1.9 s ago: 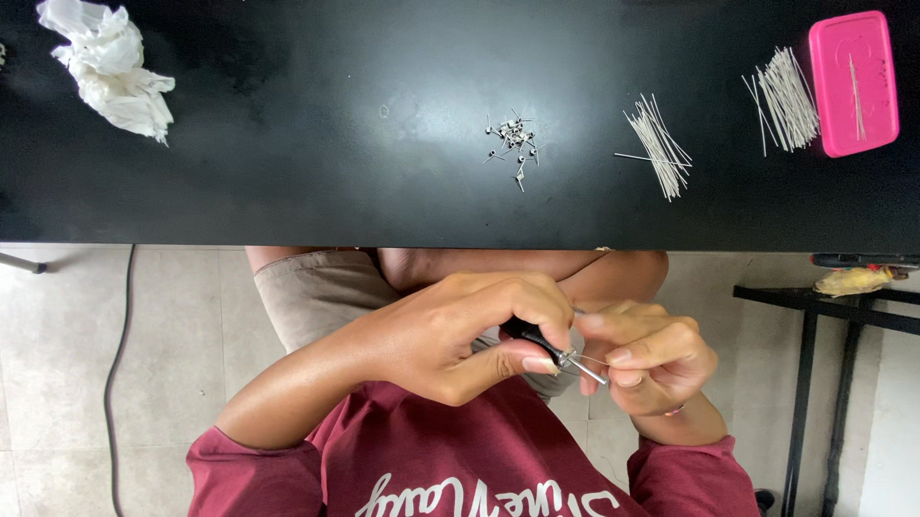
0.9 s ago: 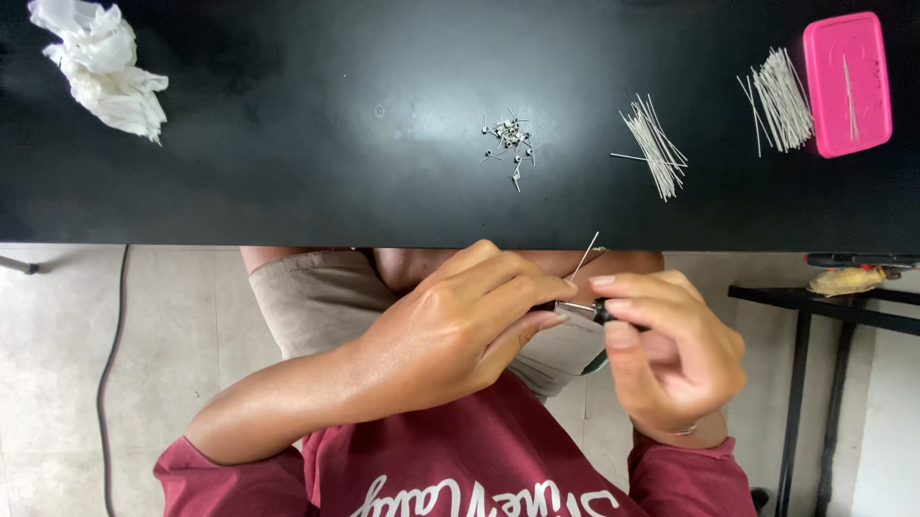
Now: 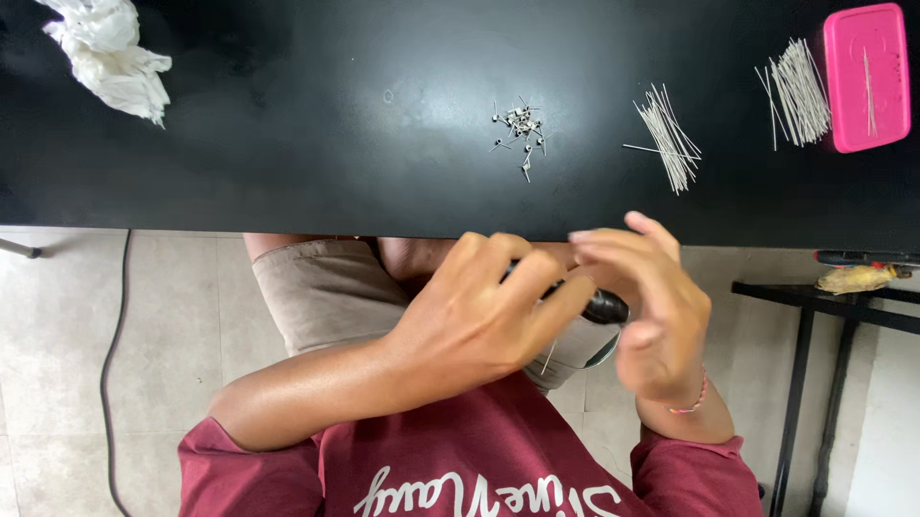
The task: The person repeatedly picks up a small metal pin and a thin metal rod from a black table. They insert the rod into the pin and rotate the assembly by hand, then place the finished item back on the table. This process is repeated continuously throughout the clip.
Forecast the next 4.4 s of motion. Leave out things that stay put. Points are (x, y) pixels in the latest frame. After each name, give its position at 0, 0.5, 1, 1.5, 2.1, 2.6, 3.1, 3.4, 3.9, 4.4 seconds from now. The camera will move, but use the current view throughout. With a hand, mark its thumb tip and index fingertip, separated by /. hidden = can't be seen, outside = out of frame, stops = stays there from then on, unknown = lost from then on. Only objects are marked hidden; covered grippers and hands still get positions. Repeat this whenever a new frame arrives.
black-handled tool with metal pin: (546, 289) (538, 284) (517, 282) (531, 286) (534, 296) (533, 293) (491, 266) (528, 296) stops
short black winding handle: (605, 307) (589, 305) (600, 335) (591, 310) (586, 322) (585, 314) (579, 310) (582, 324) stops
left hand: (554, 270)/(571, 279) (547, 274)/(590, 261) (570, 288)/(564, 310) (546, 277)/(565, 277) (537, 272)/(545, 299) (545, 273)/(551, 287) (529, 277)/(516, 312) (528, 272)/(547, 293) (529, 273)/(556, 280) (548, 285)/(530, 309)
right hand: (624, 334)/(581, 282) (578, 319)/(597, 307) (624, 323)/(589, 276) (603, 343)/(581, 265) (611, 306)/(591, 249) (606, 317)/(565, 248) (596, 296)/(594, 255) (604, 318)/(581, 272) (610, 333)/(574, 255) (611, 298)/(605, 238)

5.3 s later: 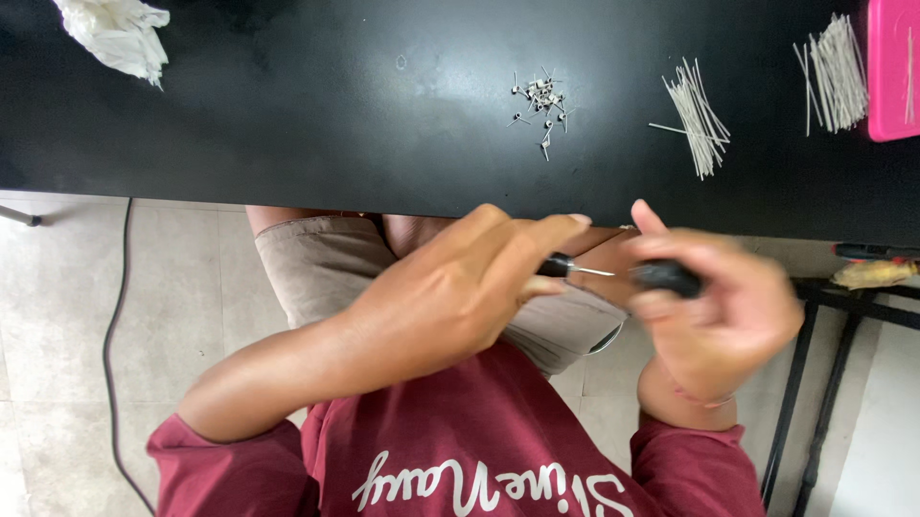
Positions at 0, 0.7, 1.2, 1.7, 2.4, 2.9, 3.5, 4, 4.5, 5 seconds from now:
black-handled tool with metal pin: (552, 264) (519, 112) (569, 180) (562, 322) (569, 321) (569, 292) (570, 289) (571, 285) (564, 271) (572, 273)
short black winding handle: (666, 279) (727, 168) (685, 274) (653, 347) (675, 357) (657, 332) (634, 300) (613, 292) (611, 289) (607, 297)
thin silver wire: hidden hidden (627, 247) (614, 332) (615, 345) (619, 293) (613, 232) (591, 294) (570, 352) (584, 283)
left hand: (562, 288)/(581, 232) (543, 133)/(506, 108) (588, 220)/(591, 226) (550, 310)/(561, 305) (564, 332)/(571, 327) (567, 311)/(607, 286) (577, 299)/(600, 275) (584, 282)/(602, 264) (572, 255)/(596, 249) (557, 264)/(560, 288)
right hand: (657, 305)/(691, 249) (726, 120)/(719, 133) (640, 243)/(637, 254) (663, 307)/(667, 322) (637, 355)/(649, 355) (673, 275)/(652, 274) (642, 305)/(642, 295) (630, 249)/(612, 296) (596, 306)/(622, 284) (612, 294)/(632, 269)

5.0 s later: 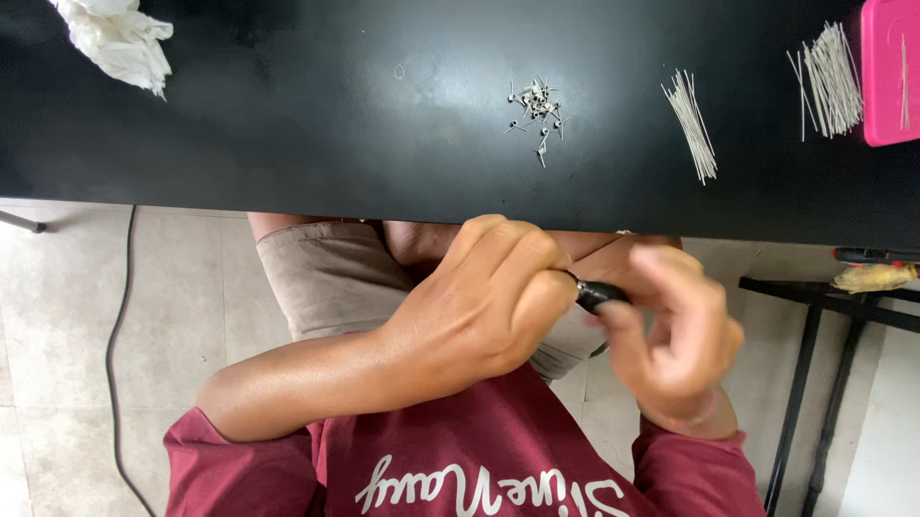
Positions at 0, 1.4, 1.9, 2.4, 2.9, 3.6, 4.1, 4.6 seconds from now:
black-handled tool with metal pin: (565, 276) (521, 265) (547, 293) (516, 266) (543, 291) (516, 267) (544, 289) (569, 288)
short black winding handle: (602, 299) (608, 325) (609, 323) (600, 314) (608, 315) (601, 313) (608, 309) (638, 303)
left hand: (549, 267)/(553, 290) (562, 274)/(562, 301) (575, 282)/(560, 293) (565, 285)/(532, 310) (541, 266)/(550, 293) (564, 283)/(536, 309) (554, 274)/(576, 279) (568, 328)/(556, 296)
right hand: (607, 296)/(626, 271) (640, 299)/(609, 264) (642, 346)/(589, 250) (629, 299)/(634, 238) (601, 317)/(592, 265) (623, 296)/(643, 229) (601, 314)/(592, 243) (629, 325)/(664, 235)

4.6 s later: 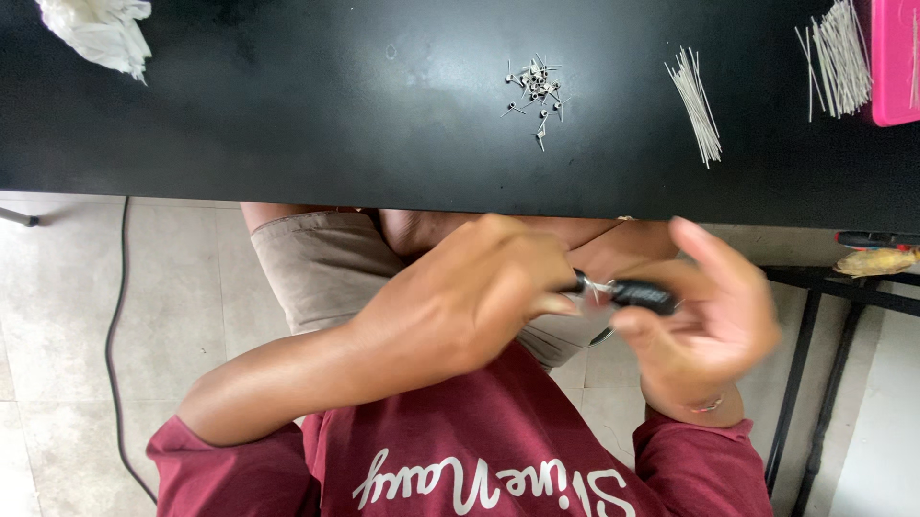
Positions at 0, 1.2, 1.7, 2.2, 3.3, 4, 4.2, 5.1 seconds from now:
black-handled tool with metal pin: (572, 281) (523, 145) (564, 167) (560, 332) (562, 270) (573, 290) (554, 284) (550, 262)
short black winding handle: (643, 296) (727, 162) (668, 290) (637, 349) (642, 248) (617, 293) (604, 292) (606, 289)
thin silver wire: hidden hidden (612, 246) (611, 343) (622, 209) (601, 220) (604, 228) (617, 267)
left hand: (571, 323)/(559, 290) (554, 163)/(519, 143) (566, 228)/(583, 210) (551, 315)/(554, 306) (569, 286)/(603, 254) (579, 297)/(598, 278) (565, 283)/(595, 263) (566, 249)/(619, 223)
right hand: (634, 319)/(670, 225) (735, 114)/(725, 124) (640, 260)/(636, 256) (666, 334)/(649, 332) (659, 264)/(660, 242) (592, 301)/(641, 274) (622, 265)/(619, 281) (587, 304)/(614, 284)

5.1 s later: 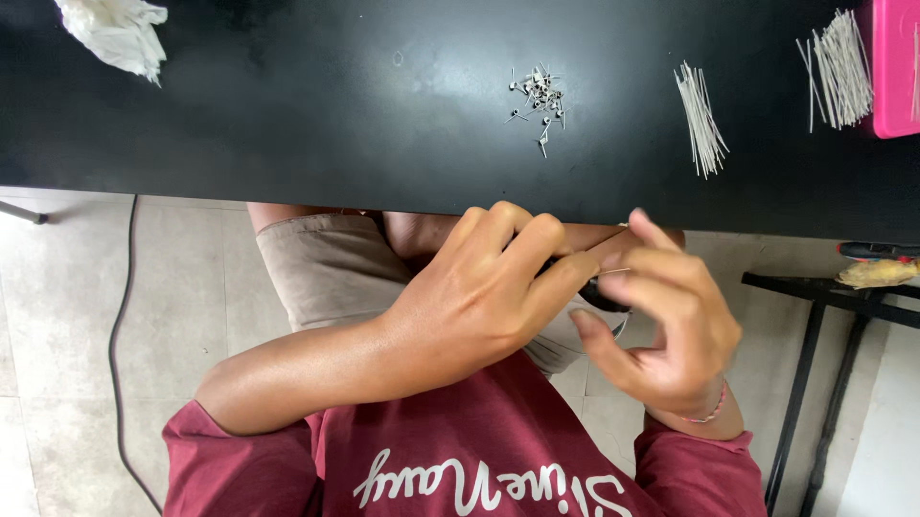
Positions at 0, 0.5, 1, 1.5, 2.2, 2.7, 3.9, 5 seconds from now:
black-handled tool with metal pin: (548, 266) (529, 263) (554, 283) (520, 255) (546, 282) (512, 257) (502, 246) (546, 272)
short black winding handle: (604, 293) (609, 321) (613, 312) (603, 304) (601, 312) (596, 305) (598, 295) (660, 287)
left hand: (564, 253)/(615, 228) (603, 286)/(577, 287) (582, 270)/(576, 281) (557, 267)/(540, 295) (562, 259)/(560, 281) (543, 266)/(541, 289) (545, 259)/(534, 288) (549, 299)/(574, 241)
right hand: (585, 308)/(612, 288) (637, 290)/(595, 254) (645, 326)/(586, 245) (632, 283)/(642, 233) (642, 314)/(572, 238) (615, 290)/(621, 249) (601, 294)/(627, 240) (660, 310)/(694, 244)

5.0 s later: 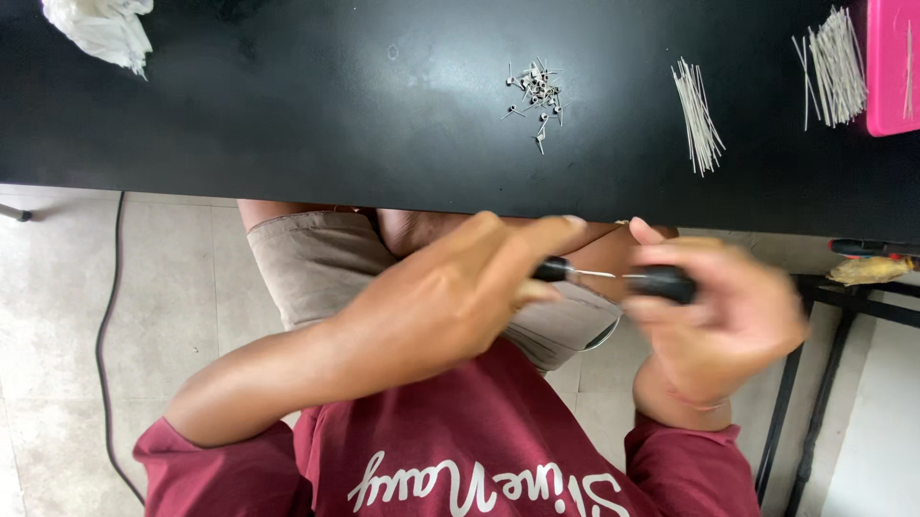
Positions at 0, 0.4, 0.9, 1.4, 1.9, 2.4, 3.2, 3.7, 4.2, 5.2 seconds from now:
black-handled tool with metal pin: (549, 269) (518, 155) (503, 103) (528, 143) (576, 145) (555, 198) (574, 341) (579, 347) (579, 299) (568, 288)
short black winding handle: (663, 284) (717, 174) (732, 160) (720, 162) (683, 250) (668, 308) hidden hidden (663, 304) (611, 292)
thin silver wire: hidden hidden hidden hidden (632, 218) (610, 267) (621, 356) (611, 363) (639, 246) hidden
left hand: (552, 296)/(578, 237) (530, 184)/(514, 145) (534, 126)/(495, 100) (552, 168)/(533, 137) (601, 200)/(610, 191) (567, 268)/(573, 243) (560, 333)/(563, 330) (579, 362)/(630, 365) (598, 320)/(619, 287) (577, 290)/(599, 269)
right hand: (664, 308)/(698, 240) (697, 144)/(702, 122) (733, 119)/(728, 132) (723, 128)/(716, 137) (655, 220)/(645, 229) (650, 294)/(635, 276) (660, 377)/(637, 359) (646, 359)/(642, 344) (652, 326)/(679, 285) (629, 250)/(627, 315)

